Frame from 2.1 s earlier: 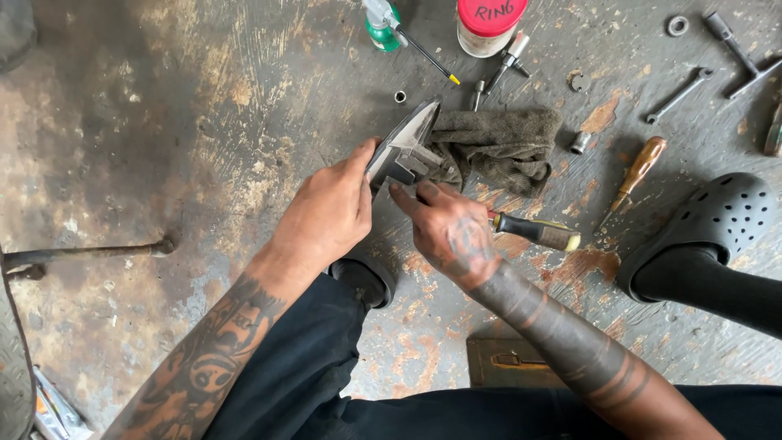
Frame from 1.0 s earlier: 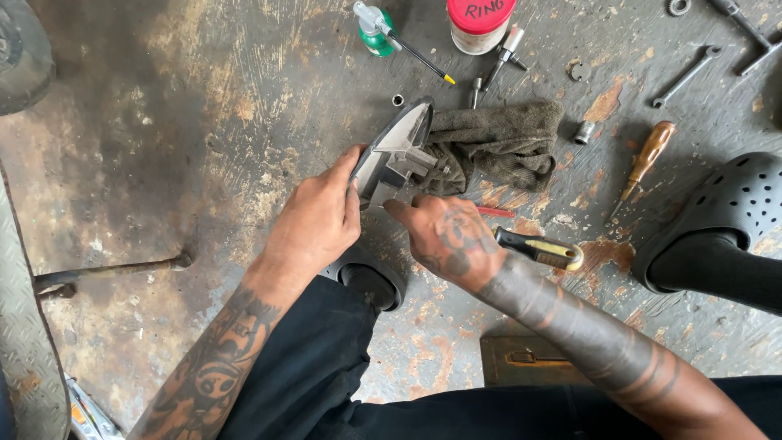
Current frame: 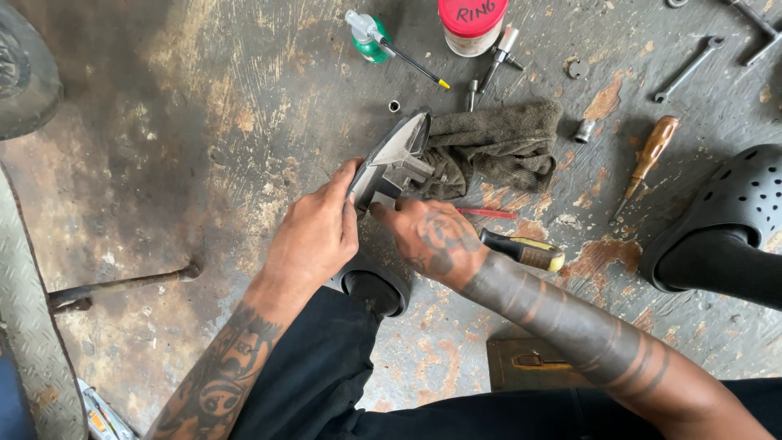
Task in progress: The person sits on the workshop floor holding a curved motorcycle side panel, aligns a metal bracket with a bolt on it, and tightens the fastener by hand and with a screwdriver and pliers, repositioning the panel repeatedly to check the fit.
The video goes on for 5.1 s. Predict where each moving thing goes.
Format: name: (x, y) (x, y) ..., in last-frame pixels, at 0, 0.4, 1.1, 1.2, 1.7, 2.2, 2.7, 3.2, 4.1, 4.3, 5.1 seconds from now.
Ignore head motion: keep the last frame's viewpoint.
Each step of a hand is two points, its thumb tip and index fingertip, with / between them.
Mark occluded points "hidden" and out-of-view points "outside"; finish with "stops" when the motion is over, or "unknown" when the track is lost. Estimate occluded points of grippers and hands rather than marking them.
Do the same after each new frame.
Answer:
curved gray motorcycle panel with black rim: (391, 163) (389, 160) (389, 157) (388, 156) (384, 158) (387, 155) (387, 160) (387, 159) (315, 182) (318, 180) (330, 177)
long screwdriver with black and yellow handle: (486, 238) (483, 246) (495, 235) (492, 238) (493, 228) (495, 227) (503, 218) (502, 223) (497, 157) (483, 172) (465, 191)
left hand: (344, 201)/(355, 163) (342, 200)/(351, 160) (349, 196)/(356, 162) (350, 196)/(356, 162) (344, 202)/(351, 165) (347, 202)/(353, 164) (350, 203)/(354, 166) (345, 201)/(353, 163) (286, 229)/(277, 204) (294, 226)/(273, 182) (341, 231)/(306, 154)
right hand: (400, 211)/(380, 213) (399, 218)/(384, 208) (400, 194)/(405, 191) (397, 196)/(404, 196) (393, 180)/(400, 200) (399, 196)/(392, 174) (411, 183)/(405, 173) (405, 177)/(404, 183) (504, 164)/(499, 164) (490, 180)/(481, 177) (380, 182)/(365, 176)

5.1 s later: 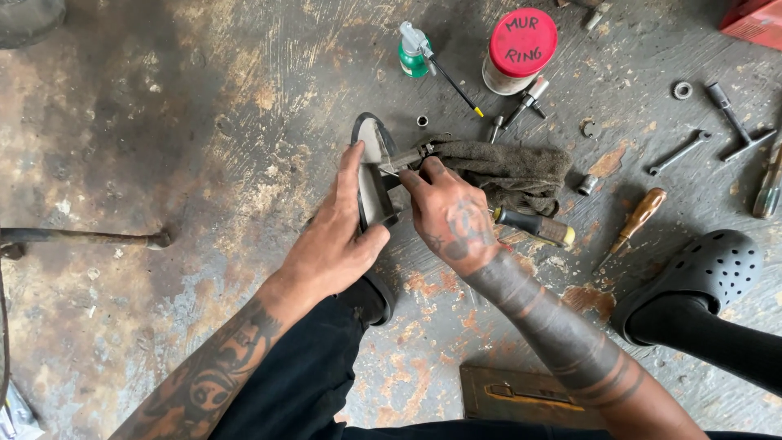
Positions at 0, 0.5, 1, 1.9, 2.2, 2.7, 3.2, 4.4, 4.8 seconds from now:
curved gray motorcycle panel with black rim: (376, 174) (380, 175) (388, 177) (396, 170) (402, 174) (404, 169) (409, 168) (410, 175) (410, 175)
long screwdriver with black and yellow handle: (500, 215) (505, 199) (510, 168) (515, 202) (528, 168) (528, 194) (528, 203) (525, 175) (531, 178)
left hand: (376, 229)/(357, 145) (377, 235)/(362, 146) (371, 241)/(371, 151) (381, 232)/(384, 144) (388, 238)/(390, 148) (397, 230)/(391, 141) (395, 229)/(396, 141) (394, 233)/(402, 146) (394, 230)/(402, 145)
right hand: (417, 188)/(403, 180) (417, 183)/(402, 176) (425, 182)/(404, 176) (427, 182)/(408, 169) (442, 187)/(425, 178) (441, 186)/(429, 175) (442, 184)/(425, 174) (447, 198)/(420, 188) (446, 179)/(425, 174)

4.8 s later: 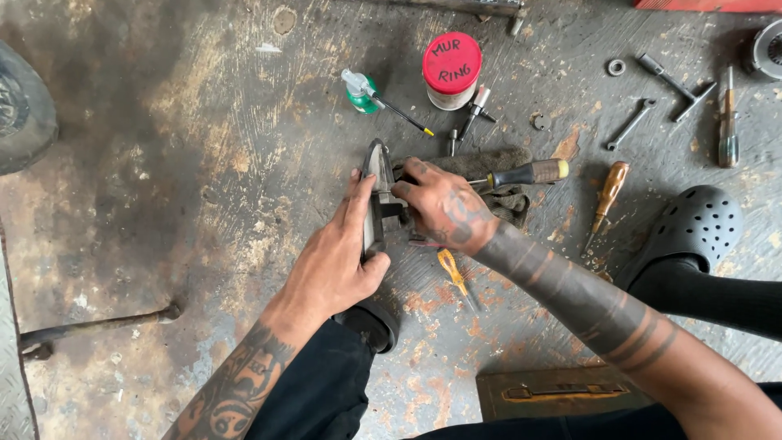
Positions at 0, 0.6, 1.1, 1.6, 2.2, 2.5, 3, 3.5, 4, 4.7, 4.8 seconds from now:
curved gray motorcycle panel with black rim: (379, 198) (381, 194) (384, 195) (385, 196) (385, 200) (391, 204) (383, 213) (383, 215) (384, 211) stops
long screwdriver with black and yellow handle: (494, 180) (496, 175) (499, 186) (501, 189) (495, 180) (527, 204) (559, 220) (491, 227) (528, 229) (515, 248) (517, 227)
left hand: (373, 251)/(366, 173) (369, 255)/(370, 174) (370, 257)/(370, 176) (371, 255)/(373, 175) (371, 259)/(378, 177) (369, 262)/(384, 182) (360, 262)/(375, 186) (360, 261)/(374, 189) (372, 262)/(381, 188) (364, 258)/(377, 181) (363, 260)/(377, 182)
right hand: (415, 195)/(396, 194) (403, 232)/(399, 196) (403, 217)/(407, 209) (403, 214)/(408, 211) (403, 223)/(405, 214) (443, 195)/(436, 188) (567, 204)/(566, 201) (493, 238)/(479, 222) (453, 227)/(413, 201) (433, 234)/(403, 207) (434, 222)/(406, 194)

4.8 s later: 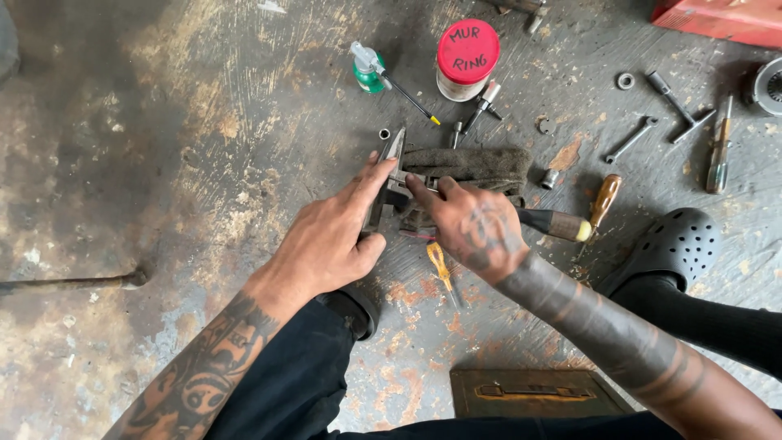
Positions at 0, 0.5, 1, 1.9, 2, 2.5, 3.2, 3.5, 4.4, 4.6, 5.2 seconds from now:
long screwdriver with black and yellow handle: (519, 216) (513, 221) (513, 220) (515, 221) (501, 240) (506, 231) (514, 223) (514, 229) (513, 222) (515, 221) (509, 233)
right hand: (435, 204)/(410, 171) (435, 212)/(410, 190) (434, 213)/(408, 193) (434, 216)/(409, 188) (427, 232)/(397, 212) (425, 224)/(403, 201) (426, 220)/(406, 198) (425, 223)/(406, 201) (429, 222)/(406, 202) (433, 222)/(409, 200) (435, 227)/(410, 209)

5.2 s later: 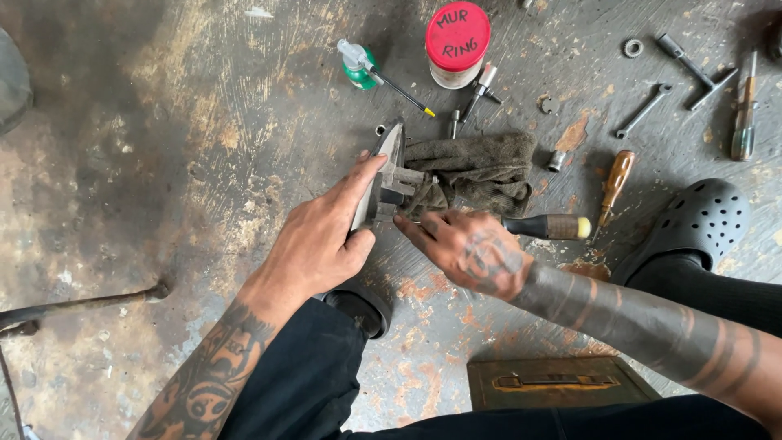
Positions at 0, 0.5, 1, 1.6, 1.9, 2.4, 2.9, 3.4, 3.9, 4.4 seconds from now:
long screwdriver with black and yellow handle: (507, 225) (517, 239) (522, 250) (520, 261) (523, 255) (522, 252) (518, 255) (512, 254) (524, 253) (536, 250)
right hand: (431, 224)/(404, 208) (433, 227)/(394, 204) (428, 230)/(396, 203) (428, 239)/(398, 213) (431, 241)/(398, 212) (427, 236)/(395, 210) (423, 242)/(392, 210) (421, 234)/(388, 207) (434, 236)/(406, 203) (439, 225)/(408, 189)

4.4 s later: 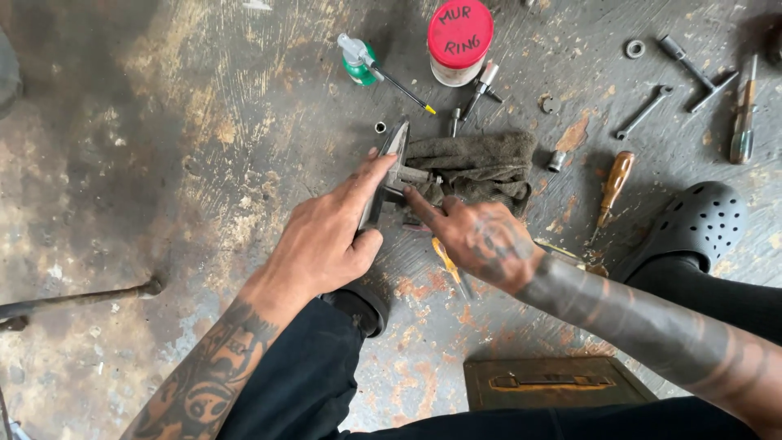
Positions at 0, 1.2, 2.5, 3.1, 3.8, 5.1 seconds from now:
long screwdriver with black and yellow handle: (538, 246) (544, 239) (549, 233) (546, 237) (545, 238) (539, 235)

